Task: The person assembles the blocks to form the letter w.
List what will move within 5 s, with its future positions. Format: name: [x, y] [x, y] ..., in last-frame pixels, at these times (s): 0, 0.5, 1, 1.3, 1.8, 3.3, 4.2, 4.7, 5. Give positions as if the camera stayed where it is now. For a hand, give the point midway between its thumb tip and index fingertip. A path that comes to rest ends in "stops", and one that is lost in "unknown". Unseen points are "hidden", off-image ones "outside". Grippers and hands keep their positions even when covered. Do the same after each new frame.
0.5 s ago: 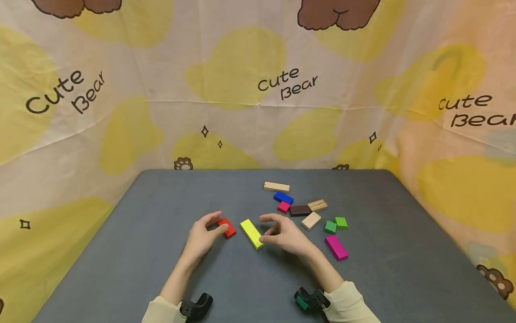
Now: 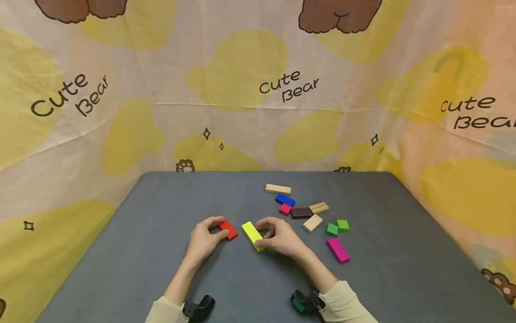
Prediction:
long yellow block: [253, 236] [252, 237] [256, 243] [253, 245] [250, 245] [248, 249] stops
left hand: [223, 225] [222, 226] [221, 227] [221, 228] [222, 228] [228, 226] [231, 230] [234, 235] [234, 237]
right hand: [253, 235] [253, 239] [260, 247] [259, 249] [258, 251] [254, 256] stops

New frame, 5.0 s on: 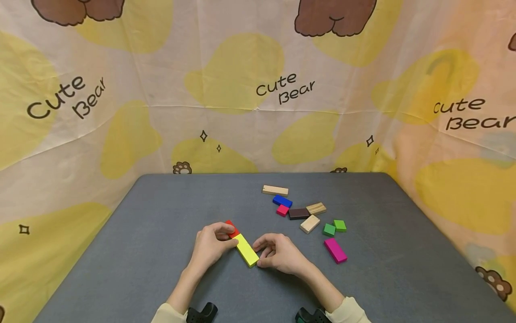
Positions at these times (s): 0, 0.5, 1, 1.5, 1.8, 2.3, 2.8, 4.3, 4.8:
right hand: [252, 257] [252, 256] [252, 256] [260, 251] [289, 235] [328, 226] stops

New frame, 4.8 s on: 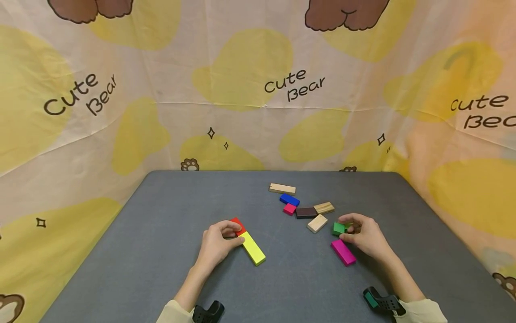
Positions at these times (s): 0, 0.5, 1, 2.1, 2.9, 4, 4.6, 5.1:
dark green square block: [339, 230] [333, 224] [313, 237] [285, 260] [271, 262] stops
right hand: [337, 229] [332, 226] [311, 239] [285, 258] [270, 262] [270, 263] [292, 250] [342, 238]

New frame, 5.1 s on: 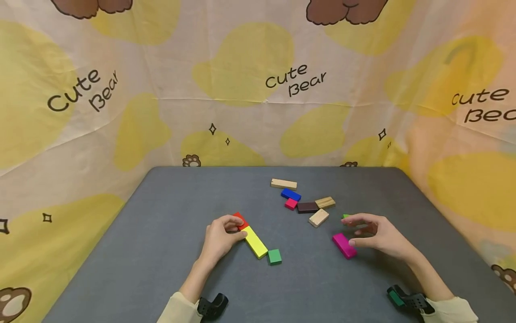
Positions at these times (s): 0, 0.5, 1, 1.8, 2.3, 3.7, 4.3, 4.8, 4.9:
right hand: [344, 232] [343, 238] [341, 240] [343, 244] [342, 243] [338, 241] [337, 241] stops

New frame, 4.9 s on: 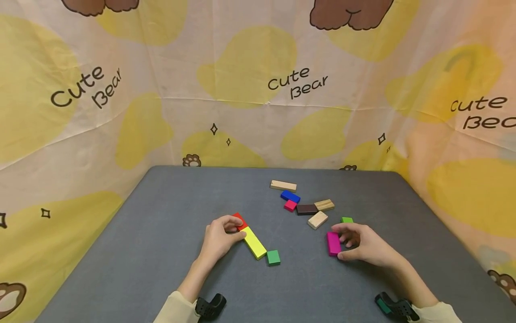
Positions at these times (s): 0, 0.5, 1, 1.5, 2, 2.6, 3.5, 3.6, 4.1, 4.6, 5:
magenta rectangular block: [334, 244] [320, 241] [302, 239] [289, 240] [285, 242] stops
right hand: [332, 243] [317, 240] [298, 239] [285, 239] [284, 239] [283, 240] [286, 241] [286, 240] [304, 225] [320, 219] [318, 222]

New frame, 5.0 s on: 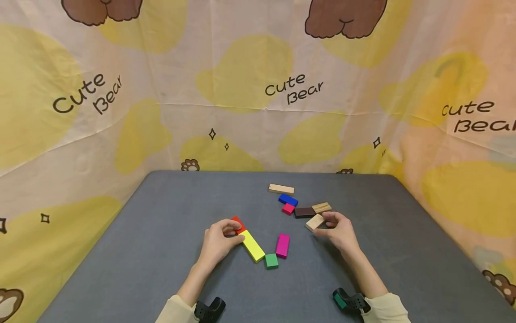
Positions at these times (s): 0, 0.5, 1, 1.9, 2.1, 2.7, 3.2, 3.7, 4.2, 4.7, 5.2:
short pale wooden block: [315, 222] [315, 222] [314, 223] [303, 228] [303, 228] [301, 230] [295, 226] [287, 223] stops
right hand: [316, 224] [313, 225] [313, 225] [301, 229] [301, 230] [300, 227] [294, 224] [287, 220] stops

